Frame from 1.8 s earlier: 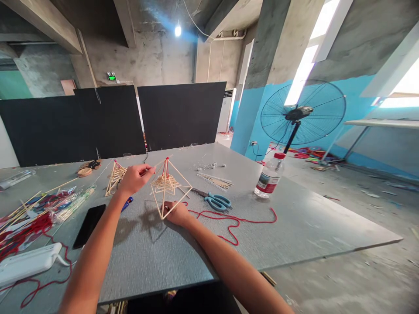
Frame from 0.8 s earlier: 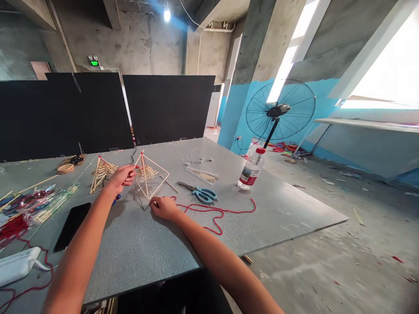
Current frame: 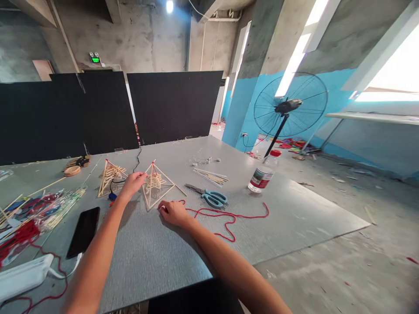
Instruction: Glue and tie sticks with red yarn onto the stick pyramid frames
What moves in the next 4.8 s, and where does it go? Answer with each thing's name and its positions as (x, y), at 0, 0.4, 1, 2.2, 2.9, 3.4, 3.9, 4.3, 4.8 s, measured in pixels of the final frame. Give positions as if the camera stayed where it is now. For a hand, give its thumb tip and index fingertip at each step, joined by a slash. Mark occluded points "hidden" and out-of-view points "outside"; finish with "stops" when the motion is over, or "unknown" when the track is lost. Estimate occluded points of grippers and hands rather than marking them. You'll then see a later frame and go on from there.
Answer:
stick pyramid frame with red yarn tip: (156, 183) (154, 183) (152, 183) (162, 210) (164, 200) (167, 211) stops
stick pyramid frame with red yarn tip: (110, 176) (110, 176) (110, 176) hidden hidden (95, 173) stops
thin wire string light with small white battery box: (194, 164) (194, 164) (192, 168) hidden hidden (186, 191) (171, 209) hidden hidden
left hand: (149, 173)/(148, 178) (145, 175)/(146, 179) (139, 171)/(138, 183) unknown
right hand: (163, 210)/(161, 208) (170, 198)/(168, 194) (193, 166)/(193, 166) (183, 193)/(181, 200) (178, 192)/(178, 201) (187, 190)/(184, 199) (171, 214)/(173, 219) (181, 197)/(179, 201) (189, 188)/(187, 195)

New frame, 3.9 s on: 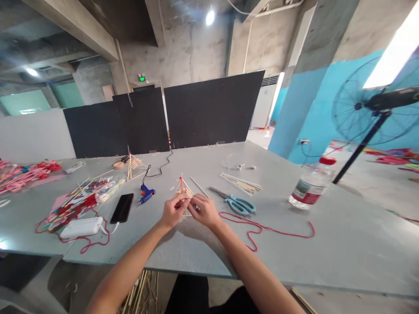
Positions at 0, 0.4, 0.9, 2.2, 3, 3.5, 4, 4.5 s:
thin wire string light with small white battery box: (189, 201) hidden hidden hidden hidden hidden hidden (203, 194)
left hand: (190, 204)/(191, 200) (178, 194)/(179, 197) (172, 195)/(177, 189) (184, 179)/(182, 177) (185, 176)/(192, 178) (183, 174)/(193, 181) stops
right hand: (188, 206)/(190, 211) (199, 193)/(198, 197) (208, 187)/(206, 194) (197, 195)/(204, 210) (186, 219)/(191, 224) (190, 219)/(185, 215) (199, 216)/(192, 211) (203, 196)/(201, 196)

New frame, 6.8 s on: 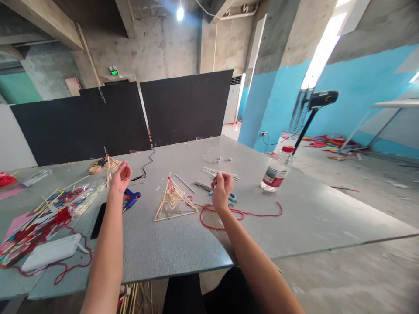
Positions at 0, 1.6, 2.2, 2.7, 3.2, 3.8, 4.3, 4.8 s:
thin wire string light with small white battery box: (215, 181) (211, 184) (204, 174) (246, 171) (212, 186) (207, 191) (209, 192) (218, 193)
right hand: (218, 173)/(218, 177) (211, 177)/(213, 182) (208, 170)/(207, 174) (253, 161)/(248, 165) (211, 177)/(214, 181) (207, 185)/(209, 187) (209, 185)/(211, 186) (222, 187)/(225, 190)

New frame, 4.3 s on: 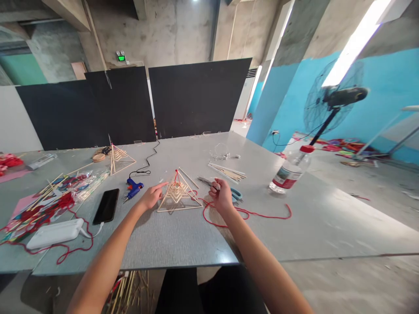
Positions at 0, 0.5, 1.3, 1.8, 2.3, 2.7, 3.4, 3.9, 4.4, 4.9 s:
thin wire string light with small white battery box: (214, 188) (223, 188) (224, 186) (224, 186) (226, 186) (226, 186) (218, 183) (195, 191) (188, 187) (184, 181)
left hand: (162, 191)/(168, 184) (164, 191)/(167, 185) (163, 189)/(162, 181) (151, 184)/(153, 180) (159, 190)/(153, 200) (161, 219)/(156, 214) (194, 218)/(190, 212) (173, 193)/(174, 193) (162, 182)/(163, 193) (149, 176)/(151, 187)
right hand: (215, 180)/(217, 181) (228, 183)/(231, 187) unknown

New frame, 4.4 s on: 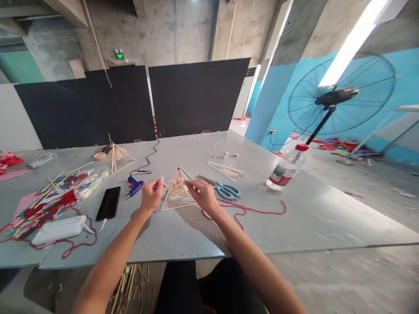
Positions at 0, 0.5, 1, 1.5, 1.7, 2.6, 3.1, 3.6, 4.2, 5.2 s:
thin wire string light with small white battery box: (189, 184) (185, 179) (183, 181) (183, 184) (184, 183) (196, 186) (195, 187) (195, 188) (197, 190) (198, 190)
left hand: (163, 179)/(165, 191) (151, 174)/(153, 185) (165, 184)/(161, 195) (171, 193)/(163, 204) (172, 195)/(164, 206) (196, 239)/(181, 243) (197, 238)/(182, 241) (197, 240)/(182, 240) (197, 237)/(185, 239) (193, 211)/(193, 212)

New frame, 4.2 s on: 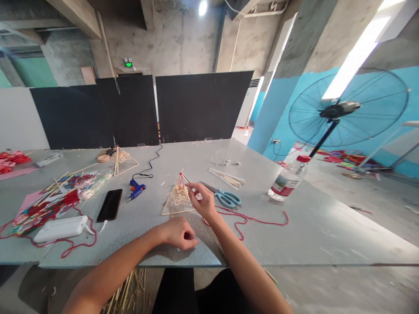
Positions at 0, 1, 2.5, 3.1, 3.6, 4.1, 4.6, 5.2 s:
thin wire string light with small white battery box: (198, 195) (199, 196) (192, 191) (189, 194) (173, 186) (177, 187) (177, 191) (181, 190)
left hand: (196, 243)/(184, 244) (193, 216)/(193, 218) (191, 206)/(194, 200) (186, 198)/(192, 197) (176, 190)/(176, 178) (180, 191)/(179, 183) (178, 196)/(177, 187) (181, 193)/(183, 194)
right hand: (191, 191)/(186, 187) (192, 189)/(188, 186) (197, 181)/(196, 178) (198, 179)/(198, 176) (192, 188)/(190, 182) (185, 197)/(181, 190) (180, 195)/(178, 193) (185, 193)/(183, 194)

